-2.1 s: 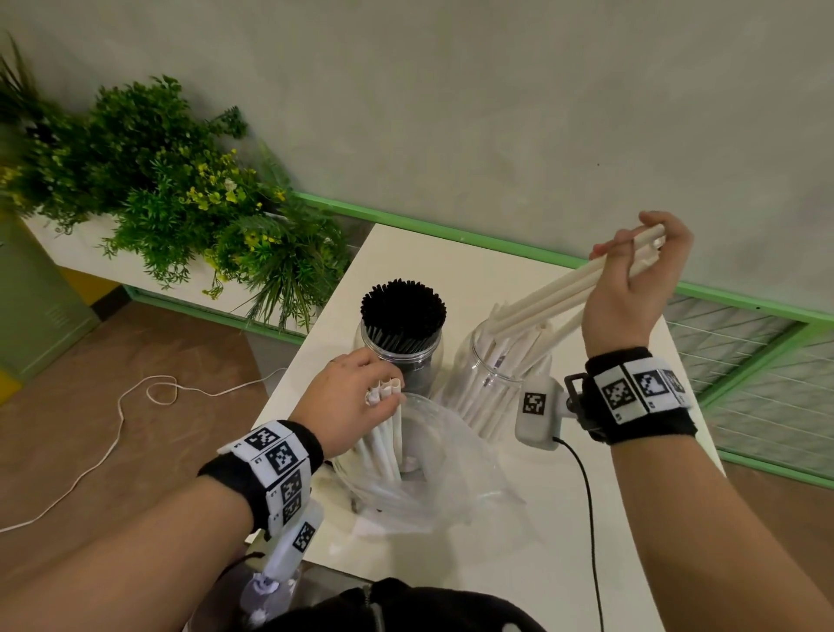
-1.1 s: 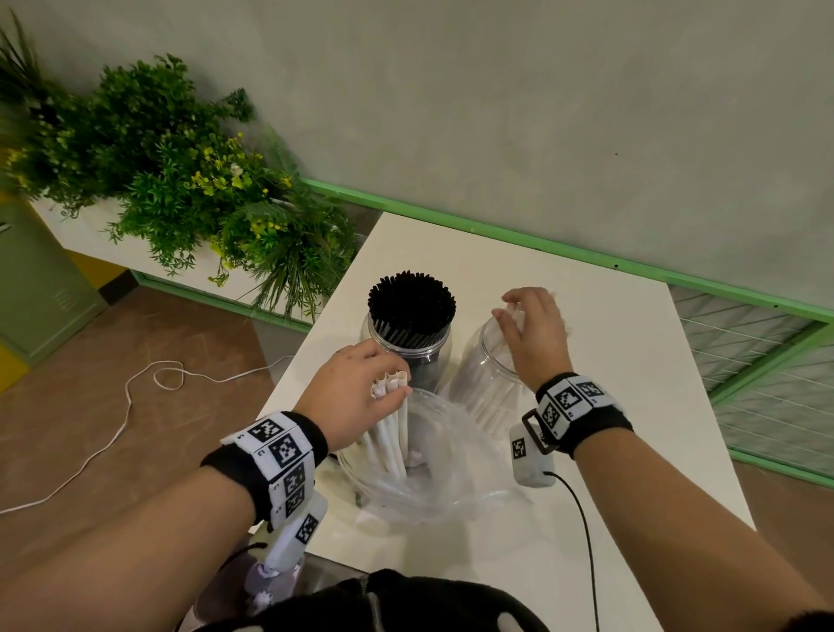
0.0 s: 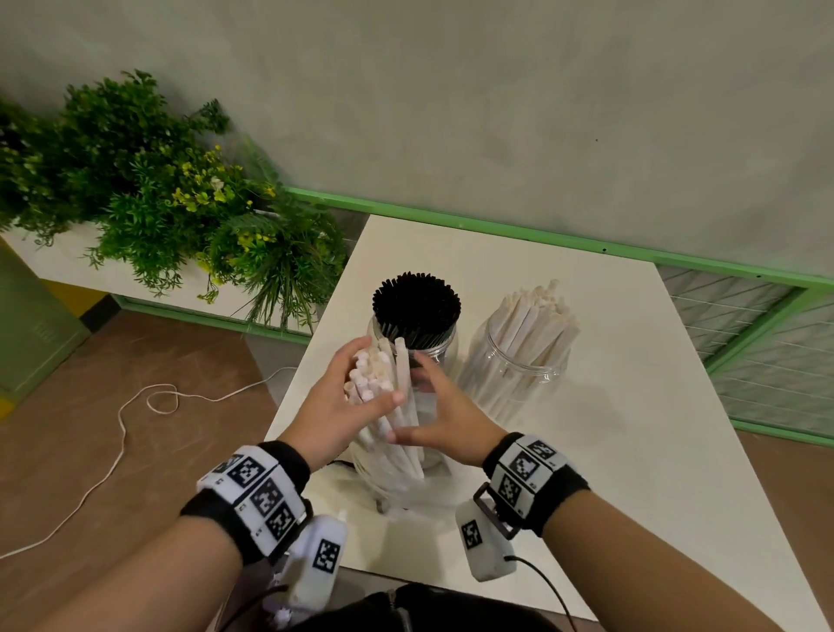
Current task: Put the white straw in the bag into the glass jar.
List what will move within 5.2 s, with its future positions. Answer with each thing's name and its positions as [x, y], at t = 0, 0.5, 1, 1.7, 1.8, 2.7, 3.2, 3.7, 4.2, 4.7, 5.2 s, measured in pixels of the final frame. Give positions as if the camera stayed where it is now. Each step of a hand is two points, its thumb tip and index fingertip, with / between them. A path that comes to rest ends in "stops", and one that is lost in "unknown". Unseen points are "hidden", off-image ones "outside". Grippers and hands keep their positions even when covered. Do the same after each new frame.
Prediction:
bunch of white straws: hidden [423, 405] [454, 393] [542, 310] [527, 334] [512, 347] hidden hidden hidden hidden hidden
bunch of white straws: [383, 410] [382, 419] [388, 427] [393, 429] [392, 429] [394, 429] [393, 430] [394, 426] [392, 426] [393, 427] [388, 414]
left hand: [402, 396]/[378, 338] [404, 398]/[393, 376] [404, 392]/[396, 383] [407, 391]/[401, 382] [410, 391]/[403, 383] [410, 391]/[403, 381] [408, 394]/[403, 387] [410, 392]/[404, 384] [409, 392]/[402, 384] [409, 392]/[404, 387] [405, 411]/[388, 342]
right hand: [386, 434]/[401, 355] [392, 428]/[393, 398] [440, 358]/[442, 341] [533, 276]/[550, 263] [529, 288]/[553, 265] [527, 301]/[521, 296] [509, 314]/[516, 269] [504, 304]/[513, 265] [504, 290]/[513, 274] [510, 281]/[508, 285] [423, 415]/[425, 353]

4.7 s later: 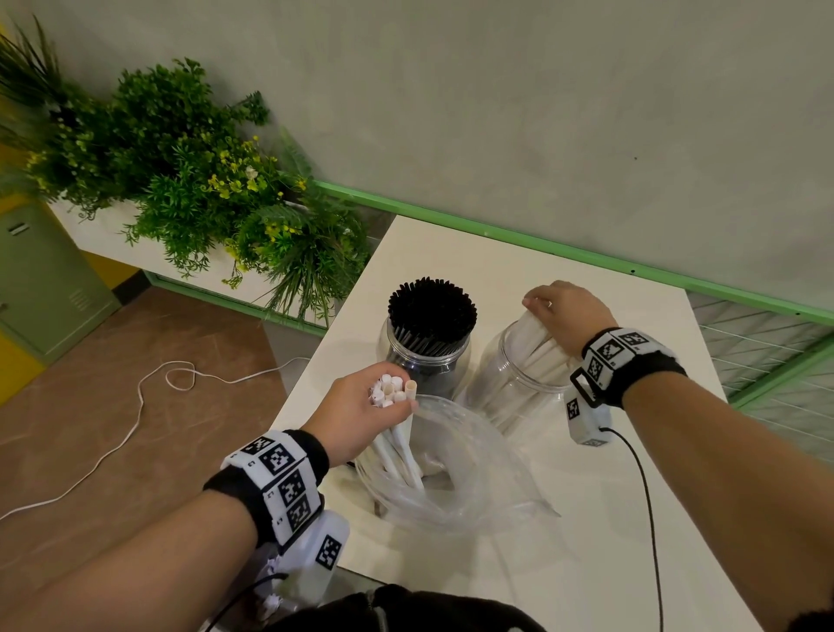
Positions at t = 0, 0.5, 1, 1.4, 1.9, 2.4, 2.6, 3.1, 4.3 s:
bunch of white straws: hidden hidden [402, 409] [413, 407] [481, 384] [622, 298] [613, 300] [583, 318] [534, 370]
bunch of white straws: [396, 433] [393, 419] [362, 440] [372, 436] [406, 444] stops
left hand: [416, 399]/[410, 394] [409, 418]/[400, 346] [373, 410]/[373, 383] [385, 400]/[390, 379] [399, 394]/[411, 391] [403, 395]/[416, 392] stops
right hand: [530, 296]/[527, 300] [427, 424]/[435, 361] [367, 437]/[379, 399] [382, 423]/[387, 397] [464, 356]/[465, 355] [627, 267]/[647, 256] [618, 264]/[637, 258] [585, 283]/[608, 279] [537, 352]/[565, 295]

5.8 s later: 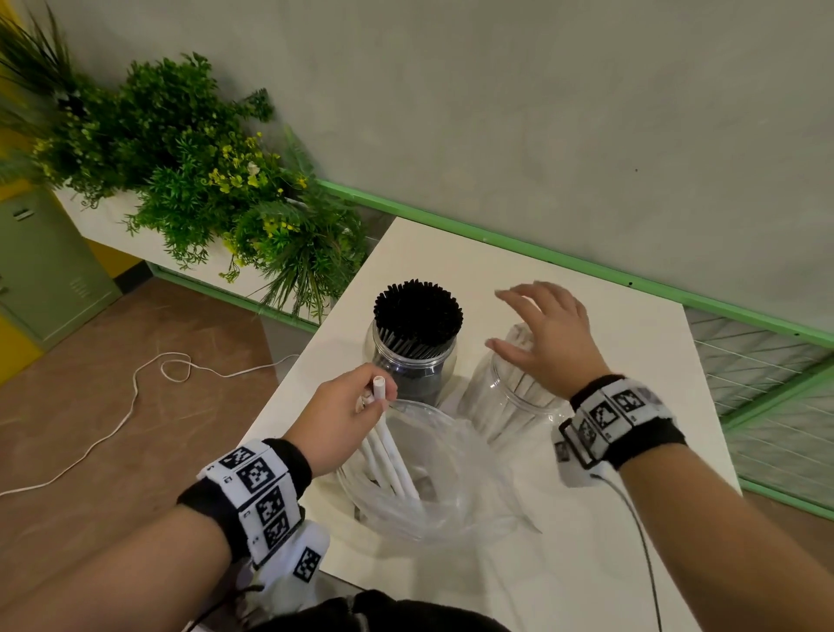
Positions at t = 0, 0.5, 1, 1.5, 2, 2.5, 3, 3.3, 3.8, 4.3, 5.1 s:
bunch of white straws: [384, 443] [364, 416] [362, 401] [388, 432] [559, 351] [694, 332] [651, 360] [623, 360] [620, 343] [615, 373] [615, 376]
left hand: [381, 397]/[395, 396] [385, 361]/[386, 348] [370, 385]/[386, 364] [360, 416]/[386, 389] [510, 432]/[499, 414] [494, 398]/[512, 377] [522, 382]/[497, 351] [568, 370]/[511, 327] [586, 354]/[549, 318] [532, 386]/[535, 327] [521, 356]/[532, 345]
right hand: [491, 339]/[500, 299] [346, 458]/[376, 405] [365, 425]/[377, 404] [393, 404]/[405, 391] [522, 310]/[543, 298] [630, 275]/[646, 281] [566, 353]/[578, 317] [540, 397]/[557, 344] [536, 379]/[560, 327] [539, 384]/[588, 316] [536, 370]/[545, 315]

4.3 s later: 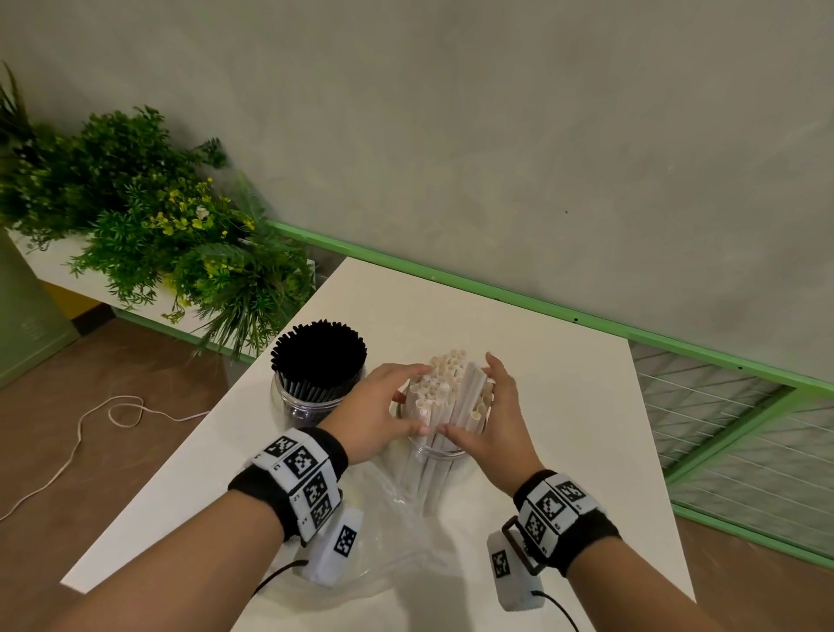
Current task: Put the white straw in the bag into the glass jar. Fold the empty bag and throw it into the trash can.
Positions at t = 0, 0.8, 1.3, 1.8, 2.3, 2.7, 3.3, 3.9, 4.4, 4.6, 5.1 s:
clear plastic bag: [378, 534] [378, 534] [378, 534] [378, 534] [378, 534] [378, 534] [378, 534] [354, 494] [380, 471] [385, 457] [373, 408]
left hand: [426, 429]/[432, 366] [417, 398]/[427, 386] [407, 391]/[411, 377] [432, 393]/[414, 356] [437, 357]/[426, 336] [426, 372]/[408, 354] [338, 429]/[351, 410] [235, 474]/[246, 489] [240, 474]/[245, 473] [194, 430]/[205, 433] [167, 348]/[211, 346]
right hand: [440, 427]/[487, 355] [430, 412]/[441, 355] [422, 397]/[438, 347] [442, 432]/[492, 355] [432, 412]/[475, 360] [433, 425]/[460, 358] [408, 401]/[410, 353] [394, 544]/[383, 536] [438, 544]/[402, 521] [480, 506]/[439, 480] [450, 460]/[428, 405]

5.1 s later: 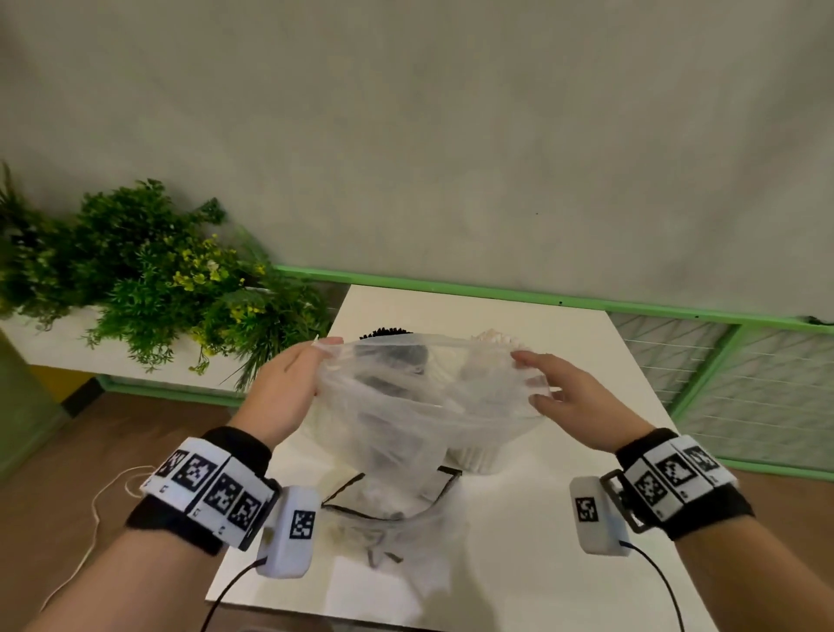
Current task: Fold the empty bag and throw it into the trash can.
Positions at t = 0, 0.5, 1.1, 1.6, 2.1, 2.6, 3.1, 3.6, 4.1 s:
clear plastic bag: [420, 404] [401, 396] [416, 360] [408, 346] [395, 359] [383, 345] [382, 327] [411, 345] [413, 393]
left hand: [327, 345]/[352, 342] [400, 318]/[401, 305] [370, 292]/[374, 289] [281, 236]/[305, 242] [249, 263]/[283, 268] [216, 287]/[241, 281] [217, 291]/[240, 281] [326, 346]/[325, 346] [333, 421]/[336, 434]
right hand: [532, 397]/[509, 359] [410, 306]/[399, 288] [504, 235]/[501, 244] [547, 252]/[548, 269] [476, 329]/[468, 315] [473, 382]/[469, 353] [474, 390]/[495, 381] [524, 358]/[510, 372] [522, 404]/[511, 412]

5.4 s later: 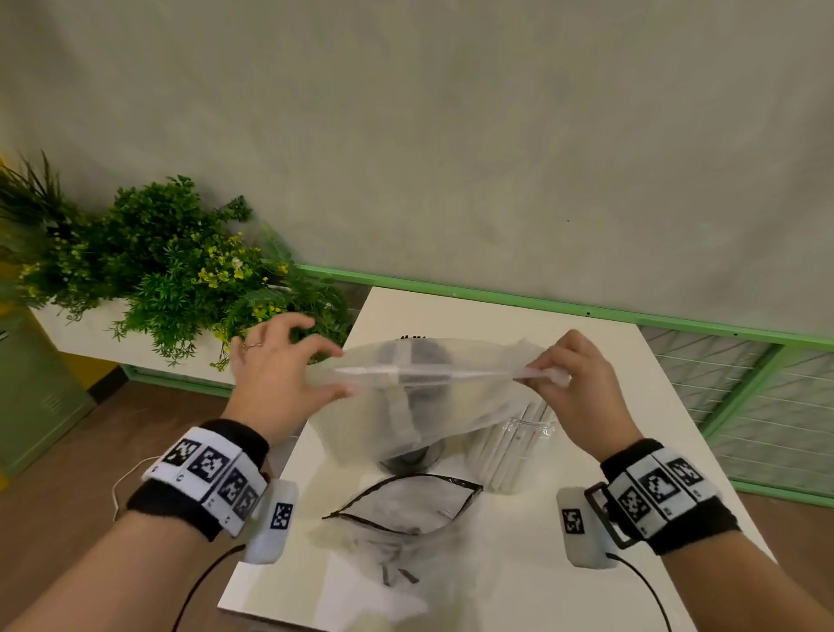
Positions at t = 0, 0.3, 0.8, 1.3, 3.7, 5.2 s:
clear plastic bag: [430, 391] [443, 372] [432, 405] [502, 363] hidden hidden
left hand: [353, 387]/[341, 357] [360, 335]/[365, 339] [409, 354]/[468, 363] [417, 347]/[420, 326] unknown
right hand: [517, 378]/[528, 375] [515, 364]/[518, 384] [402, 447]/[473, 327] [480, 373]/[522, 353] unknown

